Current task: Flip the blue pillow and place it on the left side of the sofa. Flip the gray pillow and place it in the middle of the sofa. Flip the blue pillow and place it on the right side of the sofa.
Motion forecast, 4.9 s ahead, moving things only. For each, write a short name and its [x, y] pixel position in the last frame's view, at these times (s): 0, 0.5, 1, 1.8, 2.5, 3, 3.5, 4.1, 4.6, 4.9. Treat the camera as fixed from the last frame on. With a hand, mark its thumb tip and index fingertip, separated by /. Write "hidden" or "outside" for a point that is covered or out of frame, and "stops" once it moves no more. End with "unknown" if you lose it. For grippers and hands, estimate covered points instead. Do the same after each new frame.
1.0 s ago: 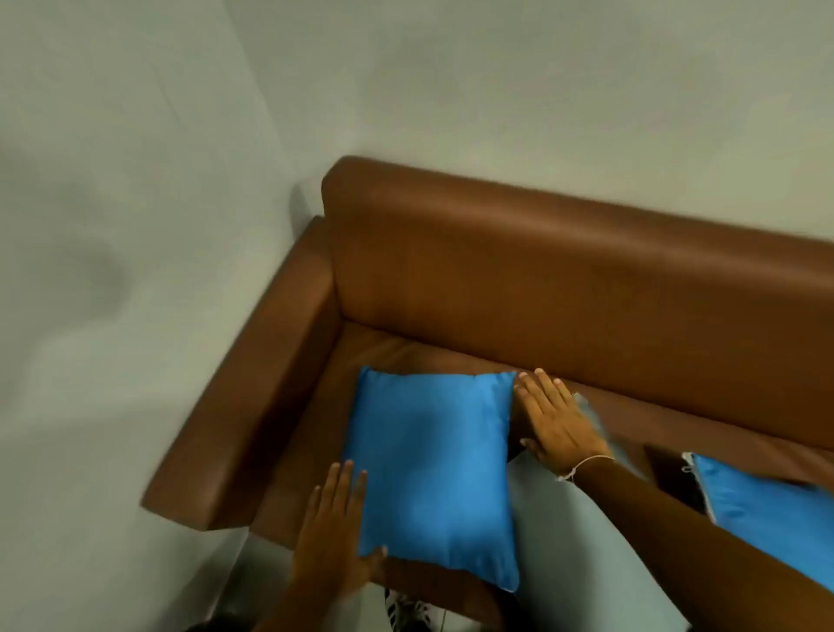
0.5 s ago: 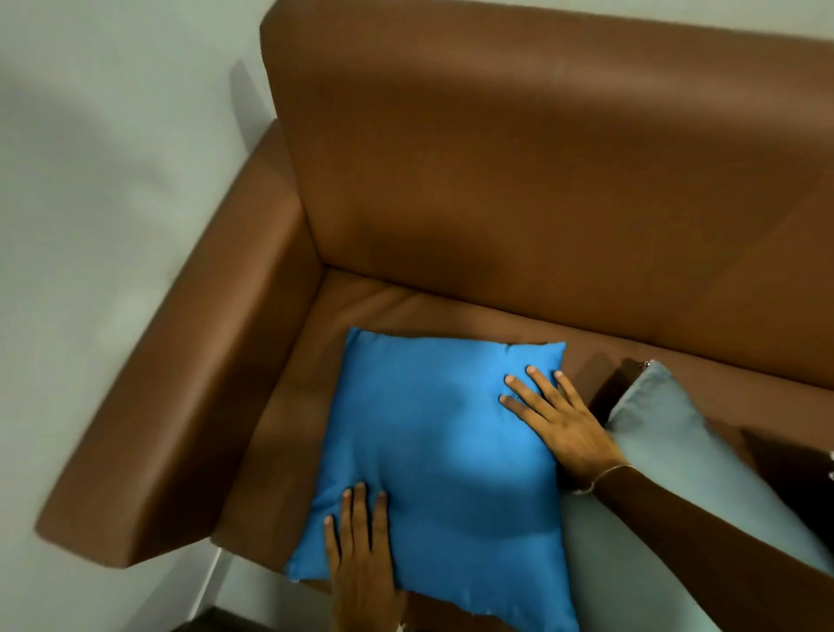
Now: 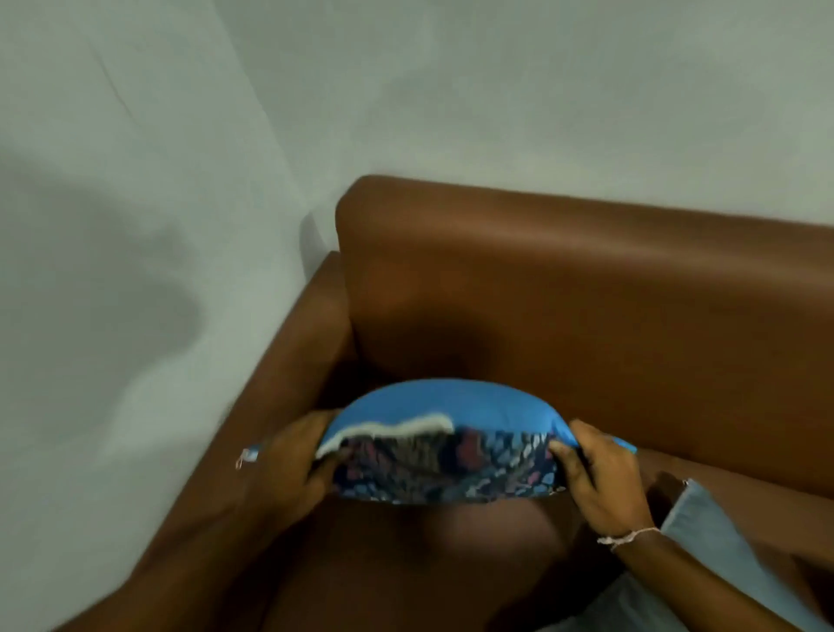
blue pillow with fan pattern: [443, 446] [420, 346] [410, 347] stops
gray pillow with cream floral front: [697, 573] [697, 573] outside outside [712, 427] [750, 449] stops
left hand: [343, 448]/[339, 420] [349, 315]/[349, 289] outside/[576, 627] outside [645, 368]/[620, 389] [725, 402]/[715, 360] outside outside outside outside
right hand: [554, 434]/[561, 454] [501, 327]/[518, 335] outside/[752, 599] outside outside outside outside outside outside outside

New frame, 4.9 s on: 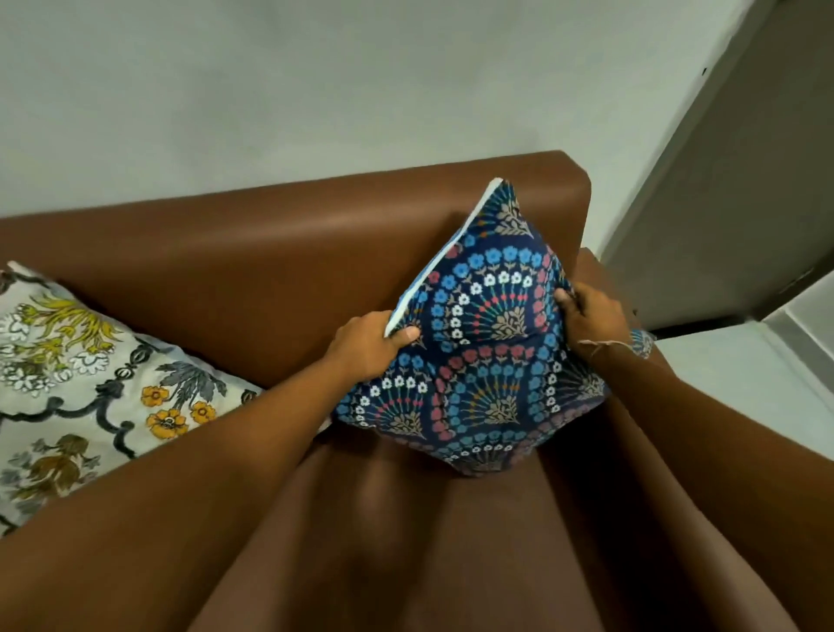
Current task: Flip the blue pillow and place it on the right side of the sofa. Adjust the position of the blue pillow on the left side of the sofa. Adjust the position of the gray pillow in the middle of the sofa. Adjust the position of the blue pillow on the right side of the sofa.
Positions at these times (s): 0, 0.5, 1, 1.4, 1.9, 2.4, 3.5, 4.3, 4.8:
gray pillow with cream floral front: [85, 417] [85, 417] [85, 417] [85, 417] [85, 417] [64, 452] [95, 423] [103, 411] [103, 411]
blue pillow with fan pattern: [489, 345] [464, 359] outside outside outside outside outside [469, 345] [472, 333]
left hand: [421, 329]/[411, 328] [285, 320]/[268, 274] outside outside outside outside [52, 481]/outside [426, 404]/[365, 337] [417, 386]/[370, 322]
right hand: [558, 288]/[560, 291] [535, 269]/[568, 243] outside outside outside [67, 424]/[209, 339] [178, 427]/[242, 350] [537, 401]/[570, 330] [521, 386]/[574, 329]

